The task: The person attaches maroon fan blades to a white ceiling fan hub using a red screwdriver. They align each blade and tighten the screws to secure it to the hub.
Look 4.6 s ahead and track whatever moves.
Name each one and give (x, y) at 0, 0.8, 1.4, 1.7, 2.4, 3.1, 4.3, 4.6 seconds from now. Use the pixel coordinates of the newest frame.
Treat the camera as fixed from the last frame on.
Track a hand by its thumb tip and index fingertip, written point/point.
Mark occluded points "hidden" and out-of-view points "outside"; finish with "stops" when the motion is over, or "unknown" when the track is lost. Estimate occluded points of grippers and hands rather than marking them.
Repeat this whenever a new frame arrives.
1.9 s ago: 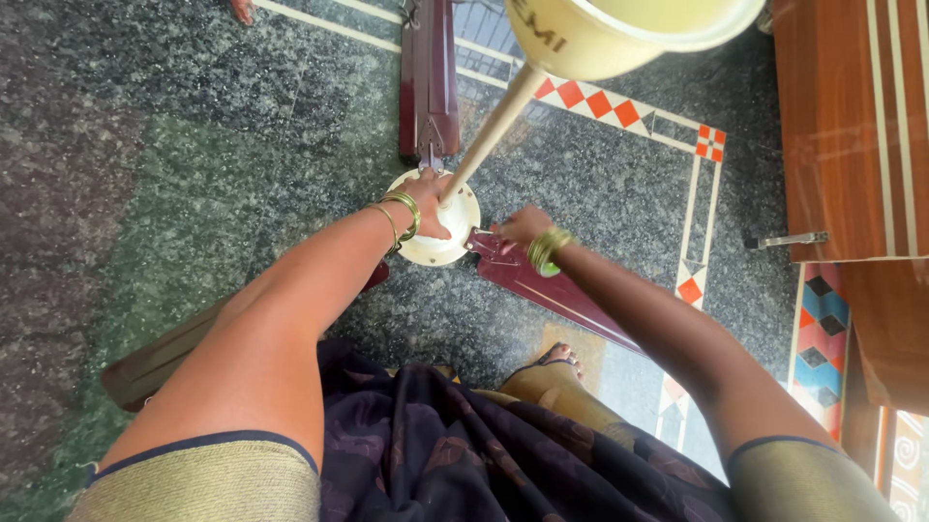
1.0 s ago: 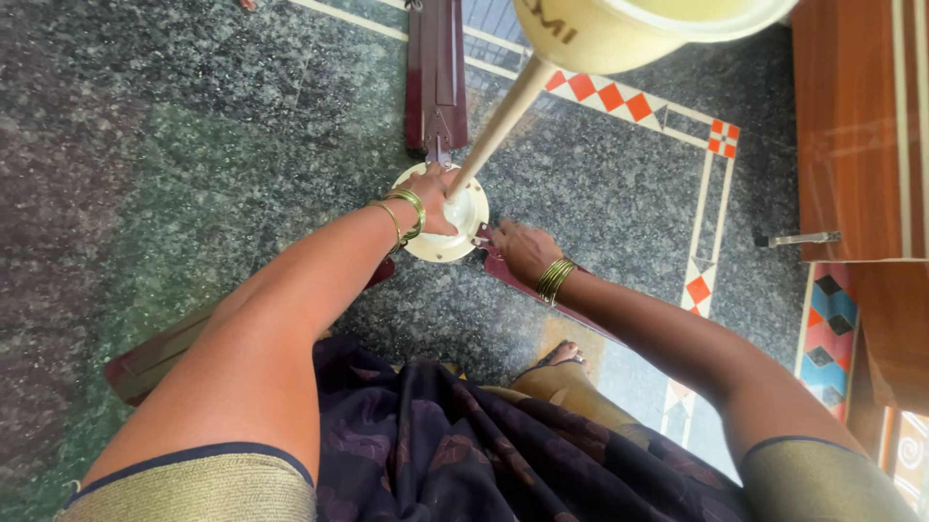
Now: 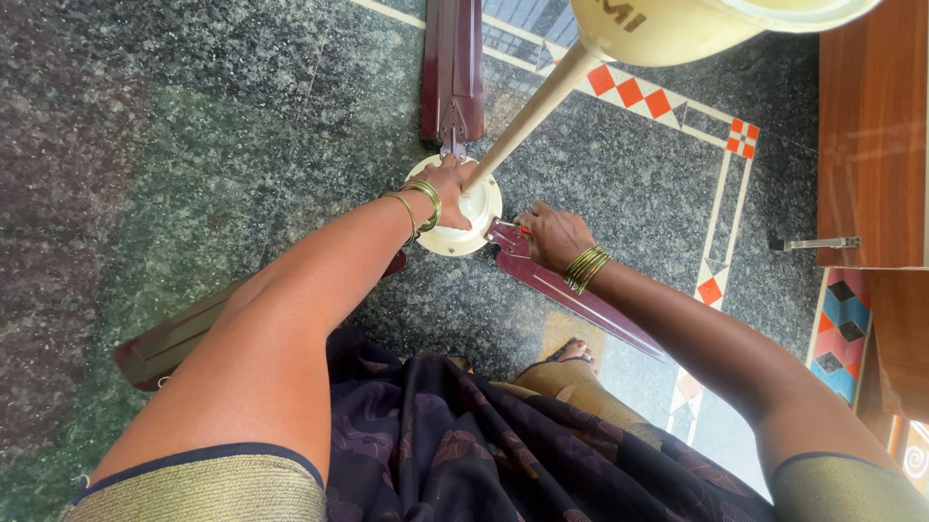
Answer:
ceiling fan with cream hub and maroon blades: (456, 206) (457, 205) (456, 199) (458, 197) (456, 196) (455, 201) (451, 192) (450, 181)
red-handled screwdriver: (521, 228) (513, 227) (518, 219) (523, 216) (518, 224) (521, 228) (511, 220) (514, 209)
left hand: (463, 234)/(480, 169) (463, 233)/(477, 176) (490, 211)/(479, 168) (492, 206)/(478, 165) (497, 196)/(467, 164) (515, 179)/(500, 173) (507, 165)/(494, 181) (508, 166)/(491, 181)
right hand: (532, 236)/(521, 220) (528, 233)/(529, 230) (521, 222)/(527, 227) (518, 220)/(524, 218) (526, 228)/(522, 222) (521, 233)/(526, 226) (527, 229)/(522, 218) (511, 214)/(524, 223)

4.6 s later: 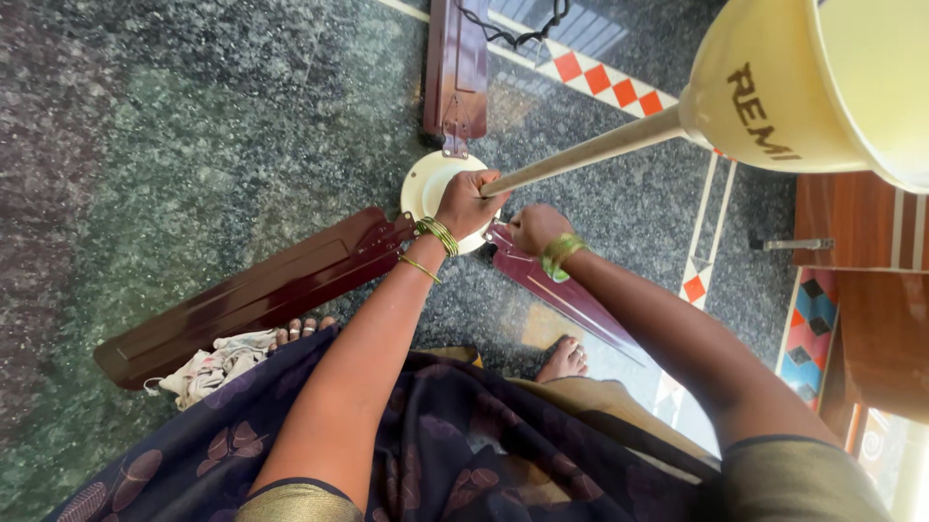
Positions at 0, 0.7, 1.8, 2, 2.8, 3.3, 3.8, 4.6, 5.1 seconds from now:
red-handled screwdriver: (511, 225) (532, 261) (529, 257) (529, 256) (519, 254) (518, 248) (521, 245) (530, 248) (527, 258)
left hand: (511, 189)/(492, 202) (488, 203)/(482, 188) (495, 199)/(482, 187) (494, 198)/(483, 185) (498, 199)/(485, 186) stops
right hand: (508, 230)/(520, 239) (521, 258)/(537, 254) (514, 254)/(521, 253) (516, 251)/(524, 252) (522, 260)/(527, 245) (514, 238)/(532, 254) (510, 245)/(522, 245) (520, 241)/(542, 239) (516, 253)/(538, 244)

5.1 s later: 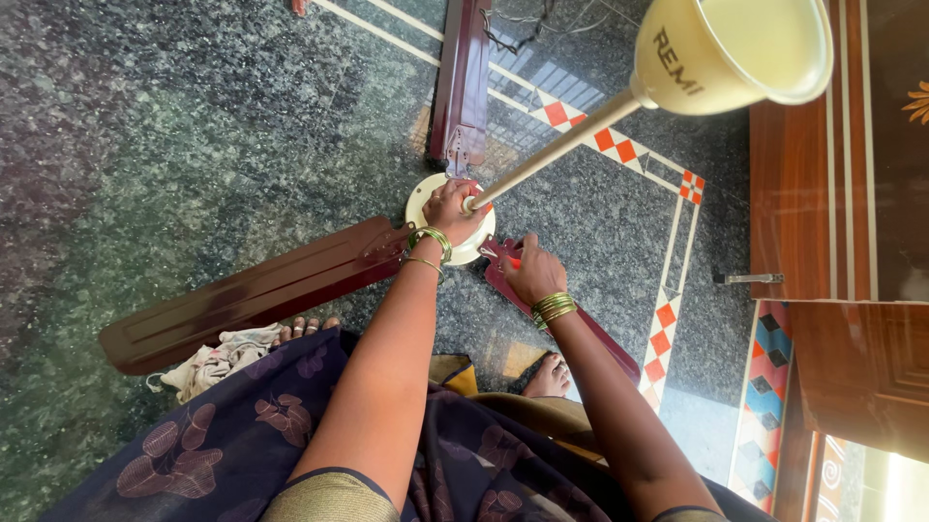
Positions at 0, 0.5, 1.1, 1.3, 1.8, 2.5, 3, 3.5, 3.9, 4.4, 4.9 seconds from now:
right hand: (503, 256)/(522, 250) (502, 257)/(521, 265) (502, 263)/(504, 257) (502, 256)/(509, 252) (506, 260)/(512, 256) (503, 261)/(510, 257) (501, 258)/(518, 274) (510, 262)/(517, 252) (515, 262)/(517, 253) (515, 266)/(513, 249) (507, 254)/(524, 262)

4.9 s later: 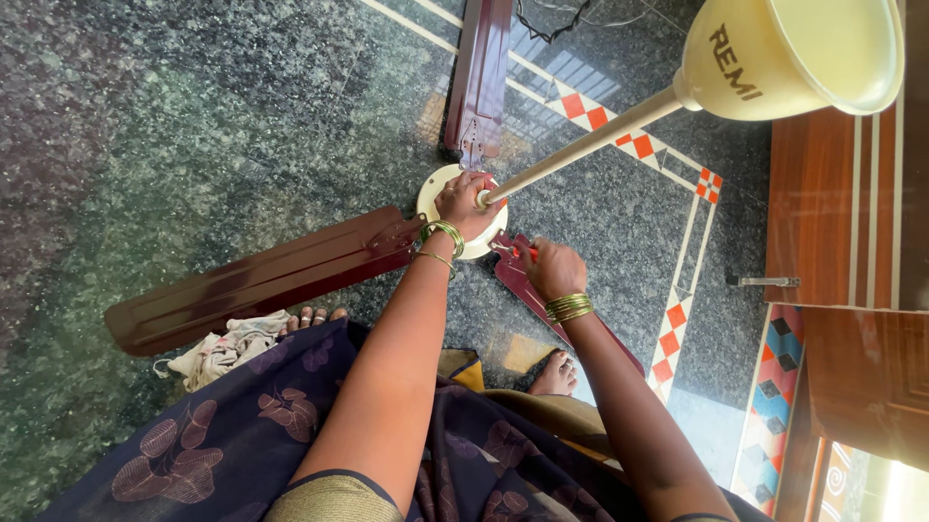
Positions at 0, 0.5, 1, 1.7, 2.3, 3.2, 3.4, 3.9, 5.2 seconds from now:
right hand: (519, 249)/(536, 258) (525, 257)/(539, 253) (523, 251)/(531, 254) (521, 251)/(536, 262) (520, 252)/(528, 262) (516, 269)/(529, 257) stops

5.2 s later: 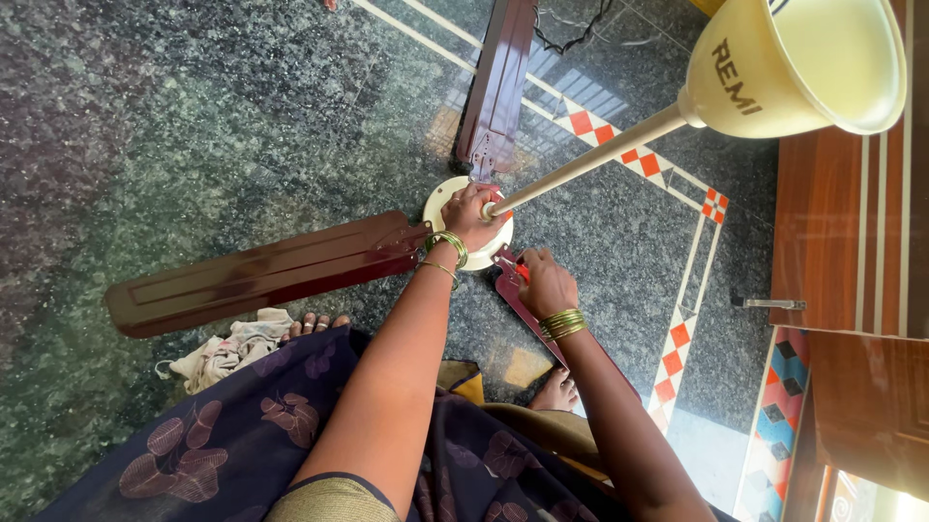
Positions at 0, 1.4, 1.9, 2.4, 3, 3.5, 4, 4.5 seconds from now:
right hand: (521, 278)/(523, 263) (514, 258)/(524, 267) (513, 279)/(521, 272) (516, 265)/(526, 266) (513, 279)/(520, 273) (516, 281)/(516, 270) (516, 280)/(517, 274) (524, 265)/(520, 274)

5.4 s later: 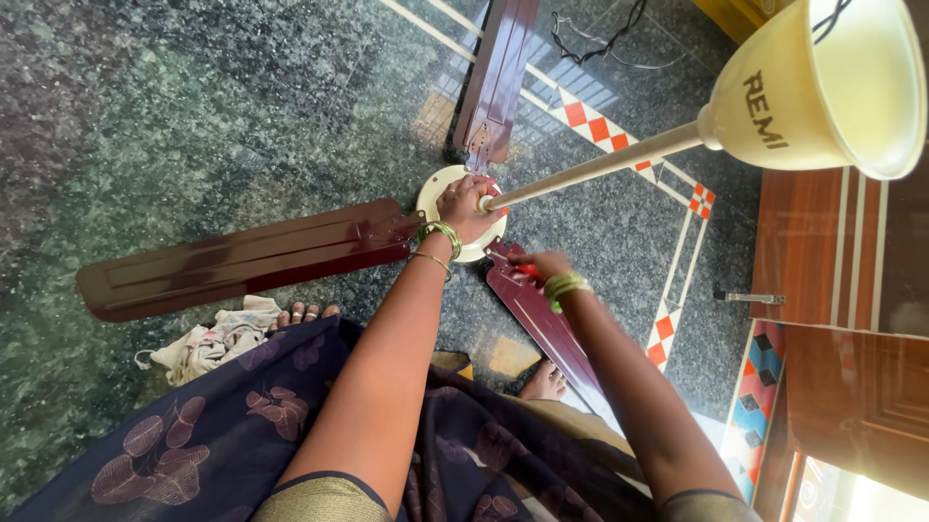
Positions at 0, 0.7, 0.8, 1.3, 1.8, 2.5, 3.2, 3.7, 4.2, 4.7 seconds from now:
ceiling fan with cream hub and maroon blades: (463, 213) (462, 210) (461, 213) (461, 213) (457, 214) (467, 249) (458, 255) (456, 241) (457, 245) (459, 237)
red-handled screwdriver: (524, 268) (508, 259) (518, 269) (497, 261) (493, 262) (489, 275) (507, 285) (502, 280) (498, 279) (484, 263)
left hand: (505, 215)/(493, 200) (505, 214)/(491, 205) (503, 213)/(491, 196) (502, 214)/(493, 200) (499, 218)/(487, 204) (535, 205)/(529, 194) (550, 202)/(543, 183) (551, 199)/(552, 173) (556, 201)/(557, 171) (547, 213)/(554, 194)
right hand: (509, 256)/(516, 270) (500, 258)/(504, 263) (503, 256)/(503, 267) (500, 268)/(506, 270) (489, 260)/(491, 269) (483, 280)/(496, 280) (499, 289)/(510, 279) (499, 283)/(500, 275) stops

